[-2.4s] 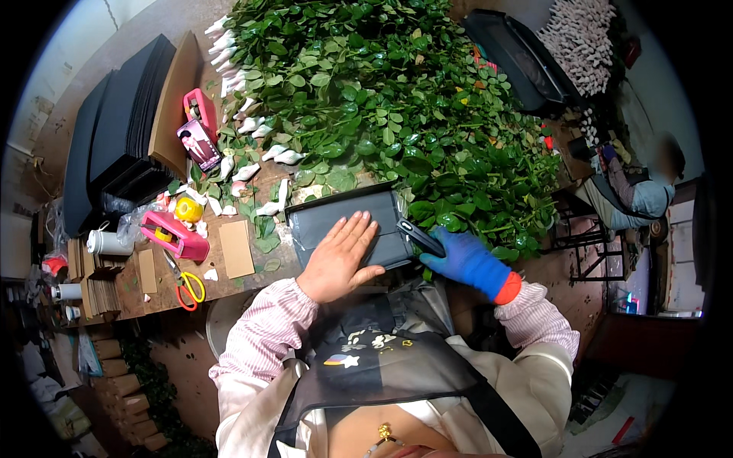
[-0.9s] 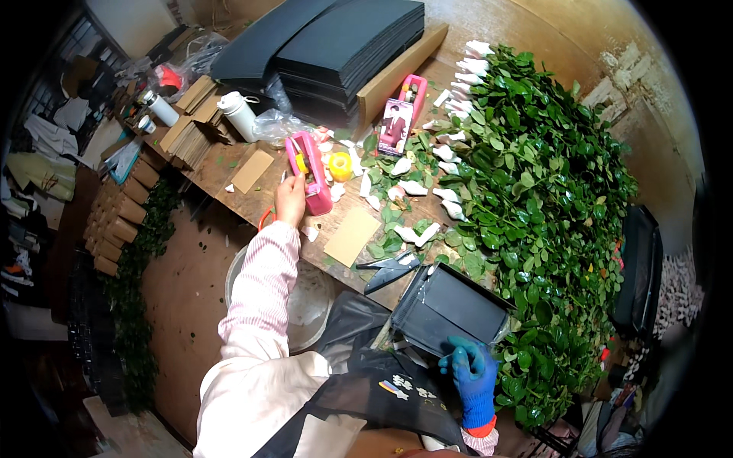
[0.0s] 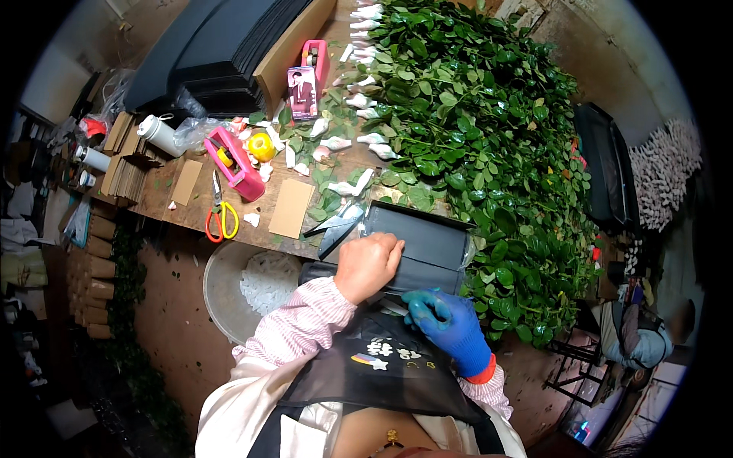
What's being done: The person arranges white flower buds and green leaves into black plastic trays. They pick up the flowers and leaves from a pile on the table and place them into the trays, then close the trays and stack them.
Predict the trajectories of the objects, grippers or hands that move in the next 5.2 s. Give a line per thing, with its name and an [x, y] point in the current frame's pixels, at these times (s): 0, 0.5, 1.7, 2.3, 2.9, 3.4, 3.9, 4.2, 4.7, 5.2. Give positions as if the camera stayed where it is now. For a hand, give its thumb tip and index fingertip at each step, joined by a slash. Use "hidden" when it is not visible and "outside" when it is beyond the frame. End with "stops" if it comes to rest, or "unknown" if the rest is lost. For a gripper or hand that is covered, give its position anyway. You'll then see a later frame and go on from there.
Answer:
rose bouquet wrapped in black sheet: [417, 250] [417, 250] [417, 250] [417, 250] [417, 250] [417, 250] [417, 250] [418, 263] [440, 265] [417, 253]
left hand: [401, 245]/[389, 253] [409, 277]/[429, 267] [399, 280]/[395, 220] [242, 179]/[229, 183] [282, 244]/[290, 240] [251, 188]/[259, 191] [341, 215]/[348, 209] [464, 233]/[472, 226] [461, 230]/[479, 214] [329, 237]/[332, 225]
right hand: [418, 305]/[412, 297] [425, 274]/[420, 263] [397, 265]/[407, 282] [391, 262]/[392, 253] [290, 239]/[292, 237] [289, 240]/[286, 233] [338, 297]/[333, 289] [460, 295]/[450, 292] [417, 294]/[414, 291] [399, 322]/[390, 304]

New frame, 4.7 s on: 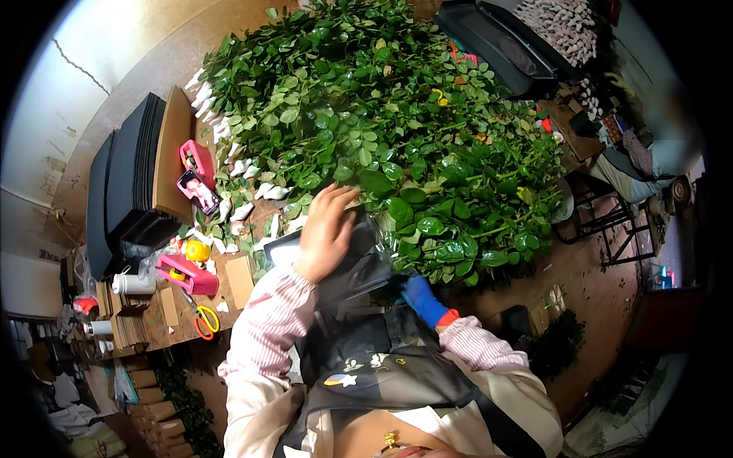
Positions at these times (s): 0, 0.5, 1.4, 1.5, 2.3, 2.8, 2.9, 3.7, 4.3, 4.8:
rose bouquet wrapped in black sheet: [355, 258] [320, 264] [498, 358] [517, 364] [567, 324] [471, 398] [464, 404] [584, 426] hidden hidden
left hand: [350, 217]/[355, 193] [269, 289]/[266, 279] [394, 380]/[418, 324] [413, 393]/[452, 350] outside outside outside outside/[580, 444] outside [126, 238]/[111, 229]
right hand: [394, 284]/[392, 283] [341, 329]/[327, 318] [535, 324]/[502, 326] [558, 338]/[531, 332] [571, 365]/[569, 356] [476, 419]/[475, 422] [471, 424]/[461, 429] [456, 334]/[453, 334] [434, 254]/[430, 235] [337, 312]/[323, 294]

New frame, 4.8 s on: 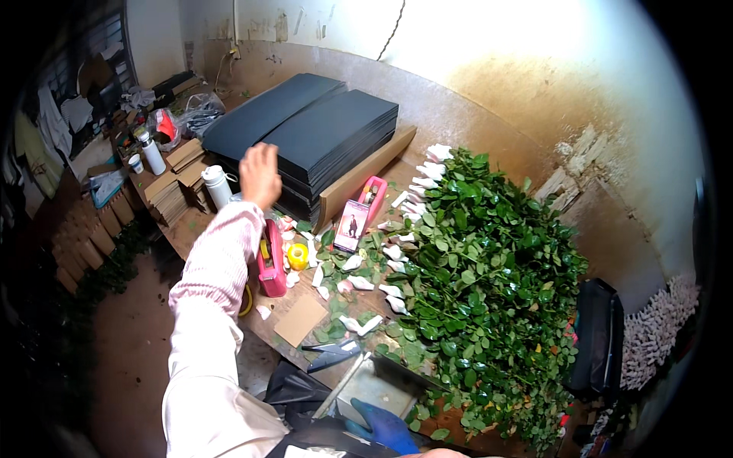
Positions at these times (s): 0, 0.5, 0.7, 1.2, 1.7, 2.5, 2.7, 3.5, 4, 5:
black corrugated sheet: [273, 109] [273, 107] [296, 121] [463, 372] [466, 328] [384, 412] [389, 404] [399, 389] [418, 373] [390, 397]
small brown cardboard piece: [300, 319] [300, 319] [300, 319] [300, 319] [300, 319] [300, 319] [300, 319] [300, 319] [292, 329] [364, 384]
left hand: [271, 172]/[273, 150] [245, 136]/[245, 134] [306, 150]/[305, 140] [409, 388]/[411, 372] [393, 385]/[382, 403] [371, 407]/[394, 384] [367, 411]/[392, 379] [378, 392]/[398, 378] [389, 404]/[408, 391] [349, 384]/[361, 370]
right hand: [350, 423]/[353, 402] [354, 432]/[350, 406] [367, 415]/[378, 380] [535, 432]/[555, 413] [568, 444]/[584, 434] [417, 377]/[420, 364] [416, 402]/[425, 379] [332, 413]/[326, 393] [301, 318]/[298, 314] [373, 390]/[373, 396]

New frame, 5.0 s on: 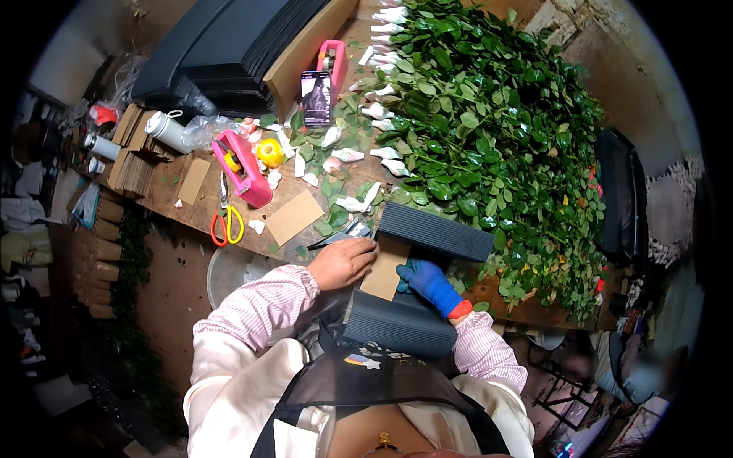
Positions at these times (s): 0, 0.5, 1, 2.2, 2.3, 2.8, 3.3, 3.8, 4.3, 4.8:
small brown cardboard piece: [385, 269] [394, 267] [397, 260] stops
white rose with leafy stem: hidden hidden hidden [460, 256] [445, 286] [442, 302] [442, 302] [442, 302] hidden hidden
white rose with leafy stem: hidden hidden hidden hidden hidden [460, 211] [495, 217] [528, 228] [442, 294] [442, 294]
left hand: [370, 274]/[377, 254] [381, 283]/[392, 268] [376, 294]/[392, 282] [383, 302]/[398, 272] [380, 303]/[392, 262] [375, 297]/[383, 287] [379, 298]/[388, 287] [377, 298]/[378, 285] [372, 296]/[388, 254] [381, 287]/[387, 276]
right hand: [398, 272]/[401, 278] [406, 283]/[416, 276] [421, 294]/[418, 283] [544, 279]/[538, 257] [520, 306]/[512, 288] [494, 255]/[496, 240] [537, 252]/[537, 228] [567, 238]/[570, 213] [486, 309]/[473, 295] [487, 229]/[490, 211]

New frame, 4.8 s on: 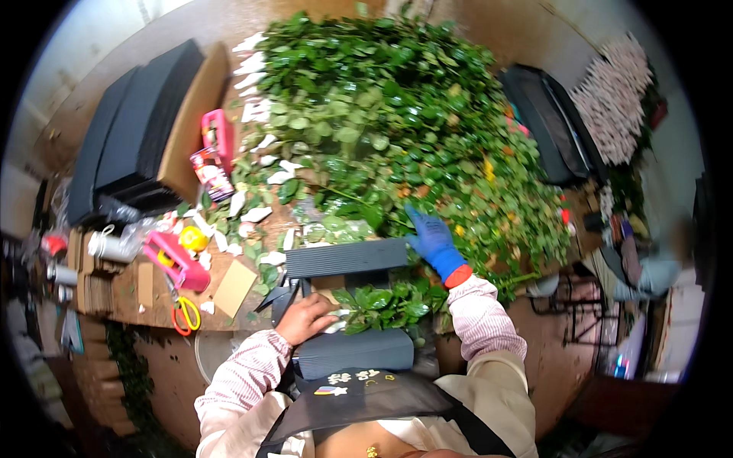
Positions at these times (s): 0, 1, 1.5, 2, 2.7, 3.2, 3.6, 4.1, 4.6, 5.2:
white rose with leafy stem: hidden [344, 171] [345, 166] [369, 186] [400, 304] hidden hidden hidden hidden hidden
white rose with leafy stem: hidden hidden hidden hidden hidden [349, 150] [330, 159] [332, 161] hidden hidden
bunch of leafy white roses: hidden hidden hidden hidden [336, 48] [336, 48] [336, 48] [327, 56] [343, 140] [349, 181]
right hand: [412, 226]/[408, 208] [538, 233]/[532, 216] [410, 173]/[404, 159] [465, 188]/[450, 164] [440, 269]/[437, 258] [373, 164]/[373, 143] [369, 143]/[385, 138] [367, 61]/[365, 47] [381, 147]/[383, 143] [409, 195]/[410, 184]

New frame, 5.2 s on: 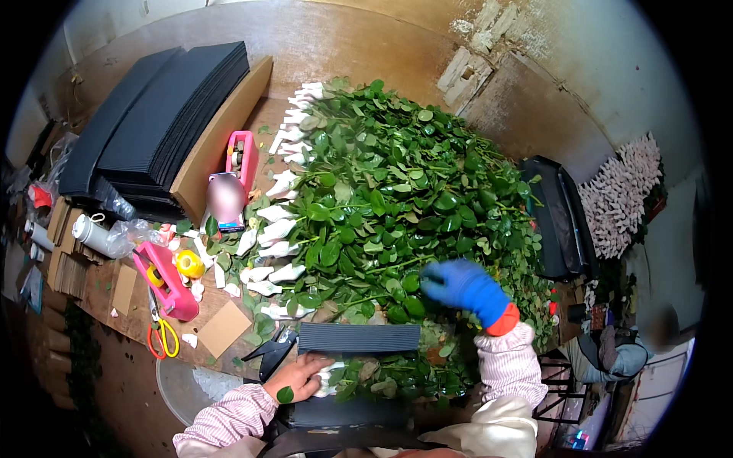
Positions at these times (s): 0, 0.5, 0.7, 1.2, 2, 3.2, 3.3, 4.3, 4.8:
white rose with leafy stem: hidden [374, 175] [387, 157] [384, 196] hidden hidden hidden hidden hidden
white rose with leafy stem: hidden hidden hidden hidden [402, 185] [395, 364] [395, 364] hidden hidden
left hand: [325, 381]/[332, 360] [329, 372]/[332, 360] [328, 374]/[331, 363] [327, 372]/[331, 361] [330, 367]/[331, 356] [327, 365]/[317, 348] [327, 366]/[318, 349] [330, 362]/[324, 348] [289, 342]/[284, 326]
right hand: [426, 281]/[428, 268] [428, 174]/[428, 166] [457, 178]/[451, 166] [435, 243]/[437, 225] [485, 203]/[481, 181] [449, 337]/[447, 329] [451, 327]/[449, 320] [470, 355]/[472, 337] [363, 346]/[366, 326]

